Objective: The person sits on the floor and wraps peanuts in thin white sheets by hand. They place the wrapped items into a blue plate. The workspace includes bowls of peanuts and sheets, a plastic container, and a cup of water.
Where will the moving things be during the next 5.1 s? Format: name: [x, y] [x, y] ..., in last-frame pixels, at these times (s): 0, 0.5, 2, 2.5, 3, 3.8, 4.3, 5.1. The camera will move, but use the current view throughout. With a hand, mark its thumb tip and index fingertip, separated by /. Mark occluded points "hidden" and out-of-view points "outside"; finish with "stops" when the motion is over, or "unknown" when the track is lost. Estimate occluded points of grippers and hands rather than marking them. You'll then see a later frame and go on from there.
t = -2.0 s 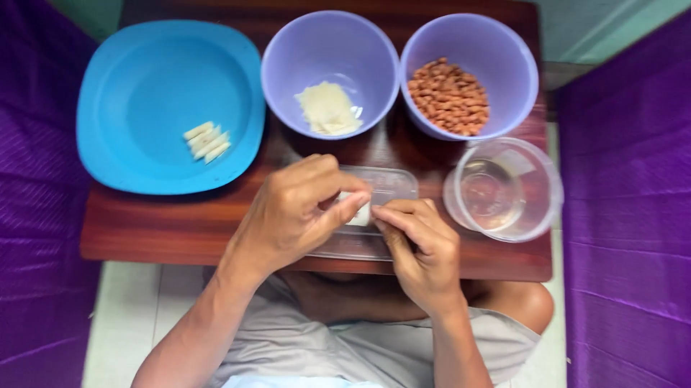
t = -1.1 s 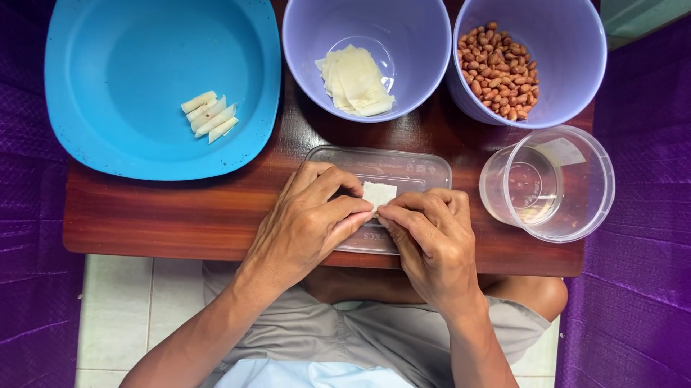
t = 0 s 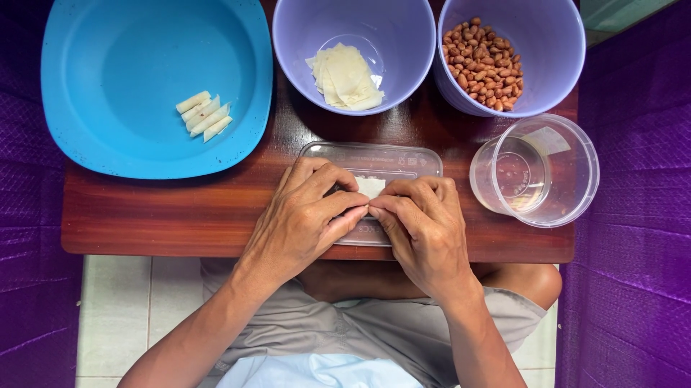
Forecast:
square white wrapper sheet: [370, 192] [370, 190] [369, 184] [372, 184] [372, 185] [370, 183] [382, 181] [385, 210]
left hand: [366, 207]/[364, 201] [365, 204]/[362, 202] [364, 201]/[368, 189] [366, 200]/[367, 193] [364, 202]/[369, 191] [361, 183]/[365, 169] [374, 189]/[373, 170] [393, 223]/[391, 211]
right hand: [376, 205]/[375, 201] [376, 207]/[376, 203] [376, 196]/[375, 190] [382, 202]/[376, 199] [383, 194]/[378, 190] [382, 194]/[380, 186] [394, 183]/[390, 180] [396, 214]/[379, 221]

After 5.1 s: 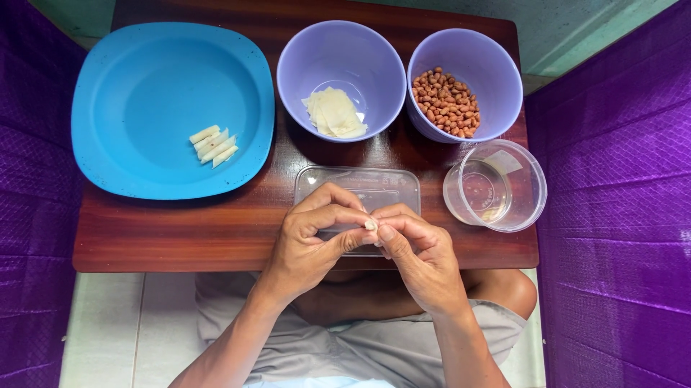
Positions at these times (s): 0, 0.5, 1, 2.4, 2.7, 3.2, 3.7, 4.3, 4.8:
square white wrapper sheet: [370, 224] [363, 228] [349, 242] [203, 133] [201, 132] [199, 135] [197, 137] [204, 130] [204, 130]
left hand: [378, 234]/[375, 224] [369, 238]/[363, 228] [358, 265]/[343, 243] [180, 138]/[186, 138] [179, 138]/[185, 138] [177, 141]/[184, 143] [175, 140]/[181, 142] [192, 125]/[194, 113] [349, 124]/[337, 115]
right hand: [380, 228]/[365, 235] [379, 240]/[373, 233] [351, 257]/[347, 247] [199, 128]/[203, 133] [195, 124]/[197, 131] [198, 129]/[190, 132] [197, 125]/[175, 118] [283, 62]/[269, 38] [399, 117]/[388, 99]

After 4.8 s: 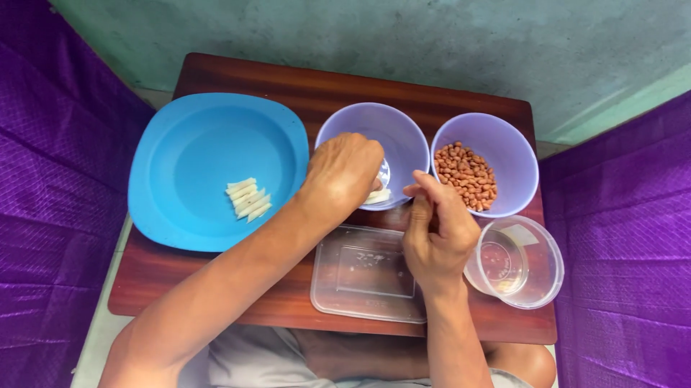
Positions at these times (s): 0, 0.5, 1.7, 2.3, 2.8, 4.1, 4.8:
triangular white wrapper sheet: hidden [373, 172] [392, 257] stops
left hand: [373, 183]/[362, 175] [371, 162]/[367, 165] [371, 261]/[378, 248] [389, 271]/[383, 265] [394, 265]/[390, 270] [461, 150]/[474, 151] [463, 145]/[478, 145]
right hand: [425, 189]/[415, 173] [438, 188]/[429, 173] [414, 253]/[410, 239] [421, 259]/[418, 245] [432, 282]/[428, 270] [510, 164]/[497, 160] [500, 152]/[489, 151]

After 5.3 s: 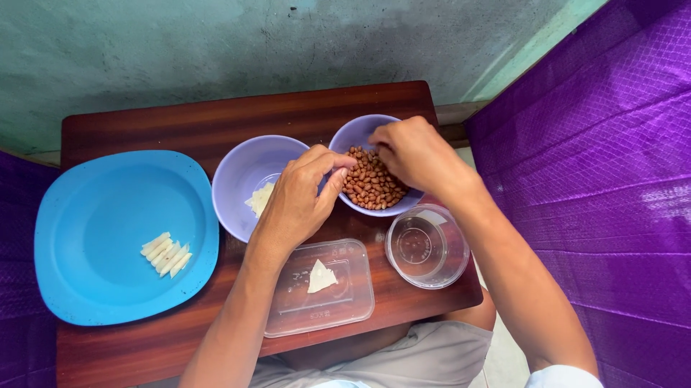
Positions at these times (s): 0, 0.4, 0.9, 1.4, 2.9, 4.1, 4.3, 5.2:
triangular white wrapper sheet: [321, 277] [321, 277] [321, 277] [320, 284] [320, 286] [320, 300] [313, 297] [321, 299]
left hand: [345, 171]/[358, 166] [345, 171]/[355, 164] [334, 295]/[339, 276] [308, 302]/[312, 296] [309, 306]/[310, 304] [319, 302]/[325, 285] [310, 298]/[318, 281] [314, 298]/[313, 288]
right hand: [378, 150]/[375, 149] [397, 152]/[401, 152] [379, 270]/[377, 258] [327, 304]/[321, 304] [324, 301]/[321, 302] [342, 287]/[345, 276] [346, 286]/[346, 276] [348, 297]/[347, 291]

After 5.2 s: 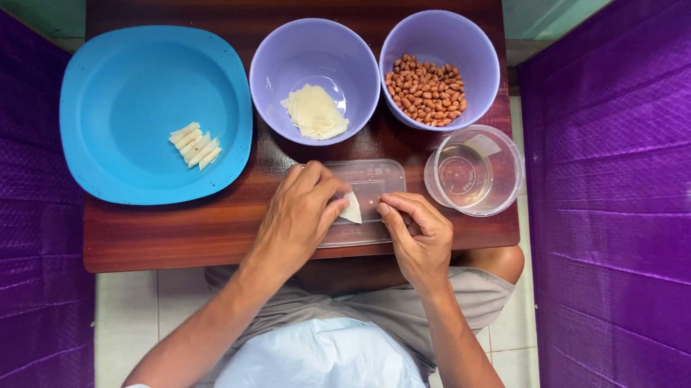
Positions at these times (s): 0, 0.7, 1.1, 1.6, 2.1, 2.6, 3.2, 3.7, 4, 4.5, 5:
triangular white wrapper sheet: [350, 208] [350, 196] [350, 196] [350, 195] [349, 194] [342, 196] stops
left hand: [345, 203]/[344, 194] [340, 208]/[344, 204] [339, 208]/[343, 205] [340, 206]/[345, 202] [349, 221]/[347, 207] [348, 217]/[343, 212] [337, 213]/[339, 204] [339, 214]/[340, 211] [333, 211]/[337, 208] [337, 214]/[335, 208] [336, 215]/[334, 212]
right hand: [382, 204]/[381, 198] [359, 213]/[353, 212] [358, 209]/[357, 207] [358, 212]/[352, 209] [357, 207]/[353, 206] [355, 213]/[347, 208] [351, 211]/[346, 206] [356, 213]/[347, 209] [353, 208]/[351, 208] [349, 207]/[343, 208] [348, 208]/[345, 208]

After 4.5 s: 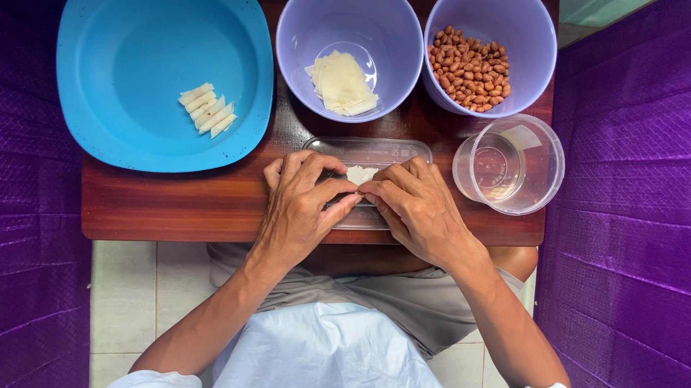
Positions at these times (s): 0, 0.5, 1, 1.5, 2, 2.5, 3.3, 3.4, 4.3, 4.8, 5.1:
triangular white wrapper sheet: [361, 177] [359, 178] [355, 178] [354, 184] [350, 179] stops
left hand: [357, 198]/[354, 192] [355, 199]/[352, 196] [354, 197]/[353, 193] [342, 191]/[346, 181] [348, 199]/[348, 192] [348, 203]/[348, 195] [340, 202]/[344, 189] [340, 202]/[342, 190] [344, 194]/[344, 184] stops
right hand: [371, 192]/[364, 192] [369, 192]/[365, 192] [371, 202]/[362, 198] [363, 196]/[361, 194] [362, 196]/[363, 194] [362, 198]/[363, 195] [355, 201]/[355, 196] [352, 200]/[356, 195] [356, 193]/[356, 190] [359, 190]/[354, 180] [357, 191]/[358, 188]

